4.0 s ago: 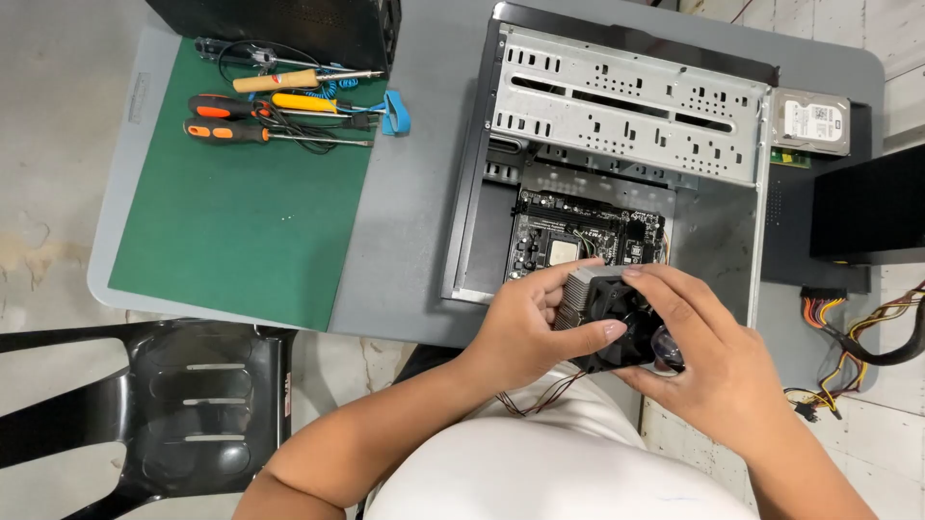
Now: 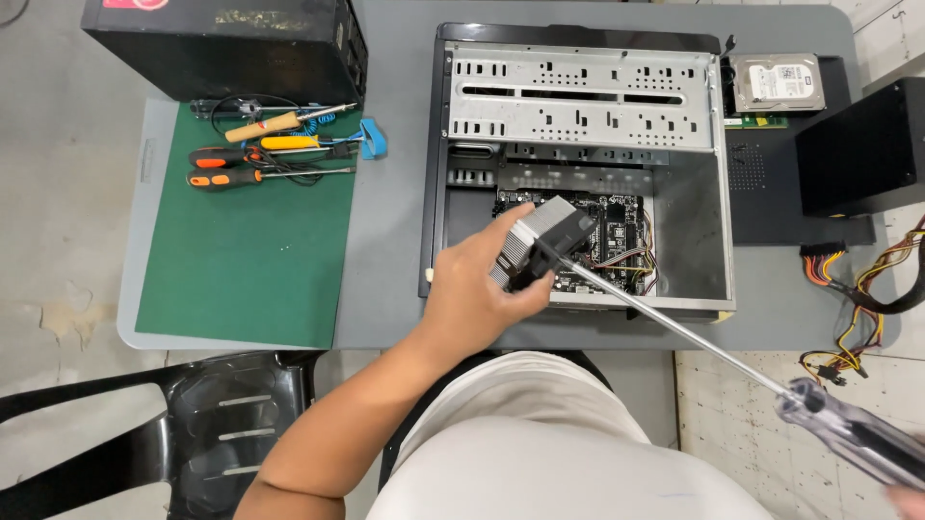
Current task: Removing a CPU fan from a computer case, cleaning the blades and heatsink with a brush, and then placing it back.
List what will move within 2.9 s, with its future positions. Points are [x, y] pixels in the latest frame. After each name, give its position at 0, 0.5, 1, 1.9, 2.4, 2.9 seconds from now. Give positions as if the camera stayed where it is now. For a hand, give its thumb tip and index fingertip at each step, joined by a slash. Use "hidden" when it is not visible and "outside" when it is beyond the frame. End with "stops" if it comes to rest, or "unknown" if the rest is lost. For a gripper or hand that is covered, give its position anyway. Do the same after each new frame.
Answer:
CPU fan with heatsink: [543, 243] [532, 204] [512, 215] [512, 240] [527, 238] [525, 242]
long screwdriver with clear dark handle: hidden [713, 357] [695, 349] [733, 356] [745, 347] [731, 325]
left hand: [545, 274]/[528, 205] [531, 245]/[511, 185] [514, 252]/[491, 189] [522, 263]/[503, 213] [536, 260]/[525, 210] [537, 257]/[521, 217]

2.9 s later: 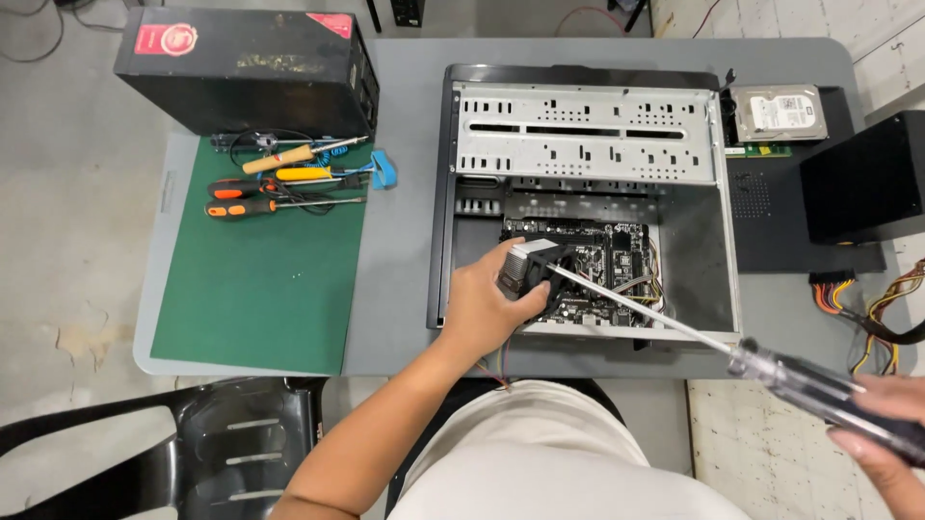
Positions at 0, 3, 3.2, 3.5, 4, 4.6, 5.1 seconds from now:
CPU fan with heatsink: [532, 272] [517, 235] [547, 248] [614, 232] [664, 208] [704, 227] [743, 169]
long screwdriver with clear dark handle: [740, 355] [740, 340] [742, 369] [839, 375] outside [885, 228] outside
left hand: [544, 286]/[528, 246] [524, 260]/[499, 208] [549, 262]/[532, 214] [618, 255]/[595, 200] [635, 205]/[655, 209] [681, 219]/[702, 227] [725, 185]/[771, 183]
right hand: [844, 435]/[855, 394] [897, 429]/[887, 377] [870, 519]/[912, 461] outside outside [907, 243]/[911, 239] outside

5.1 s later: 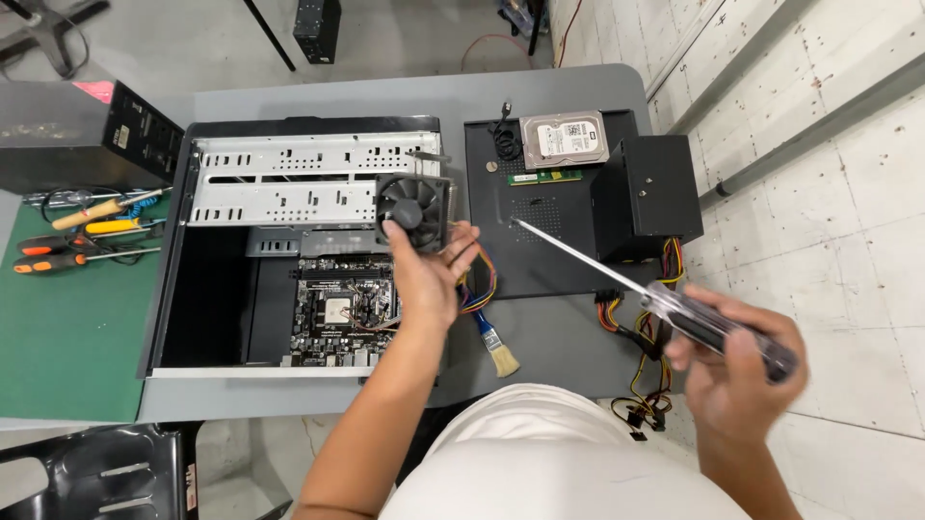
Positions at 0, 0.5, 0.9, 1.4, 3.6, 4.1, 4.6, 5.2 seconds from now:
CPU fan with heatsink: [413, 212] [448, 188] [454, 190] [476, 201] [525, 264] [529, 267] [505, 267] [501, 274]
long screwdriver with clear dark handle: [653, 296] [658, 369] [690, 399] [692, 396] hidden [823, 383] [808, 380] [780, 372]
left hand: [386, 229]/[457, 222] [428, 197]/[483, 208] [435, 202]/[481, 204] [462, 214]/[457, 234] [519, 278]/[505, 240] [511, 302]/[501, 243] [503, 300]/[479, 245] [499, 311]/[476, 248]
right hand: [728, 334]/[721, 321] [775, 443]/[758, 403] [809, 495]/[795, 437] [829, 464]/[801, 433] unknown

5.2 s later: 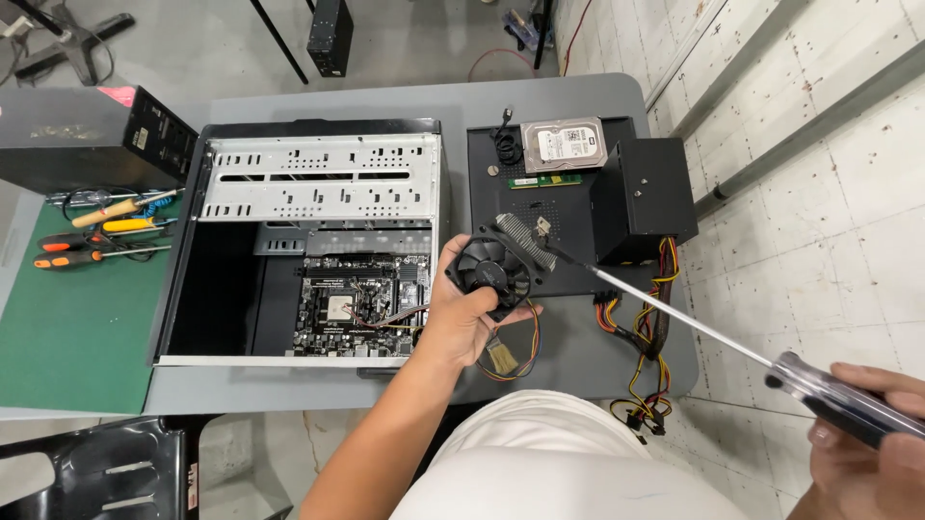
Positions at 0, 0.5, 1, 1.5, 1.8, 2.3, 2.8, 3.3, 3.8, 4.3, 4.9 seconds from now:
CPU fan with heatsink: [497, 269] [466, 273] [445, 292] [469, 317] [513, 325] [528, 323] [576, 334] [598, 320] [592, 308] [589, 295] [568, 270]
long screwdriver with clear dark handle: [770, 365] [592, 310] [569, 324] [566, 315] [571, 316] hidden hidden hidden hidden hidden hidden
left hand: [495, 304]/[474, 243] [473, 304]/[447, 263] [476, 346]/[422, 258] [480, 392]/[444, 264] [517, 386]/[500, 267] [506, 371]/[524, 256] [596, 419]/[581, 278] [568, 401]/[595, 267] [607, 378]/[585, 243] [593, 358]/[583, 228] [557, 283]/[535, 188]
right hand: [877, 417]/[897, 394] [634, 346]/[630, 319] [591, 368]/[599, 344] [586, 365]/[607, 350] [616, 313]/[607, 294] [535, 396]/[532, 287] [590, 384]/[605, 262] [656, 308]/[641, 240] [646, 324]/[621, 216] [656, 365]/[621, 226] [589, 316]/[579, 239]

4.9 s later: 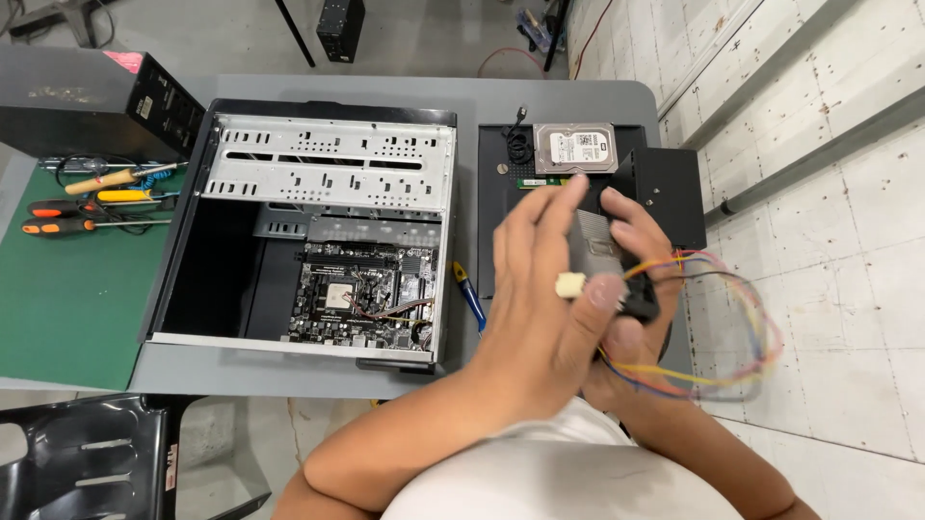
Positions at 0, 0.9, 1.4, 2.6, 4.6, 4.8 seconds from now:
CPU fan with heatsink: [607, 267] [408, 268] [478, 333] [483, 365] [285, 287] [258, 289]
long screwdriver with clear dark handle: hidden [567, 324] [581, 319] [662, 359] [520, 308] [481, 311]
left hand: [601, 279]/[575, 182] [401, 273]/[408, 250] [475, 367]/[486, 303] [442, 378]/[497, 326] [279, 308]/[288, 276] [249, 307]/[268, 277]
right hand: [627, 315]/[618, 237] [571, 355]/[591, 331] [595, 355]/[607, 342] [712, 380]/[708, 347] [595, 358]/[585, 279] [548, 358]/[539, 281]

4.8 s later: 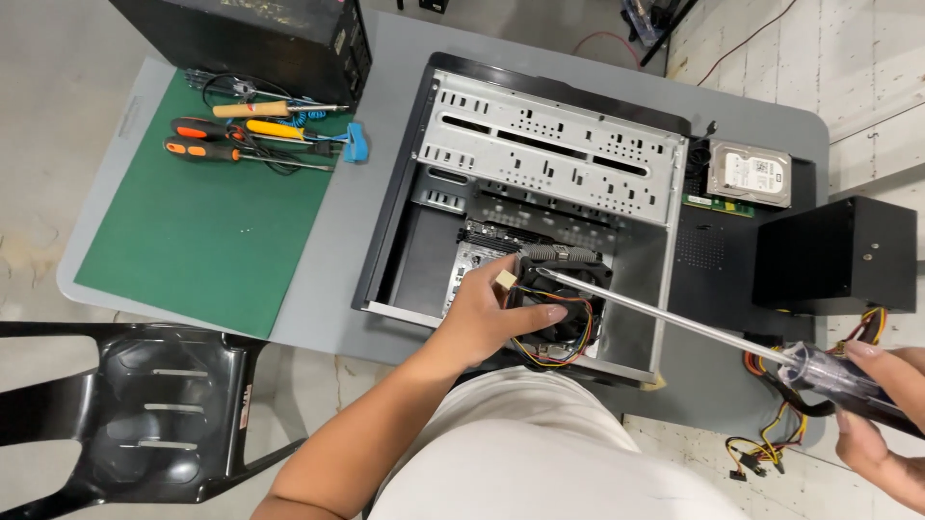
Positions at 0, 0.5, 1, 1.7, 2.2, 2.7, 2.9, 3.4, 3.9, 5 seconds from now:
CPU fan with heatsink: [558, 292] [522, 293] [514, 278] [468, 224] [470, 219] [481, 230] [474, 223] [479, 216] [486, 221] [478, 219]
long screwdriver with clear dark handle: [766, 352] [713, 354] [698, 378] [642, 361] [621, 344] [621, 342] [603, 346] [603, 355] [625, 348] [597, 335]
left hand: [561, 312]/[557, 279] [527, 308]/[522, 280] [519, 302]/[519, 265] [473, 252]/[458, 195] [478, 242]/[457, 193] [482, 254]/[471, 207] [476, 253]/[459, 197] [458, 248]/[457, 191] [479, 249]/[463, 189] [480, 244]/[466, 192]
right hand: [850, 418]/[852, 338] [782, 413]/[788, 338] [769, 449]/[777, 367] [720, 399]/[716, 390] [670, 420]/[704, 399] [700, 399]/[695, 381] [649, 415]/[674, 375] [650, 422]/[677, 390] [693, 396]/[683, 366] [645, 401]/[666, 363]

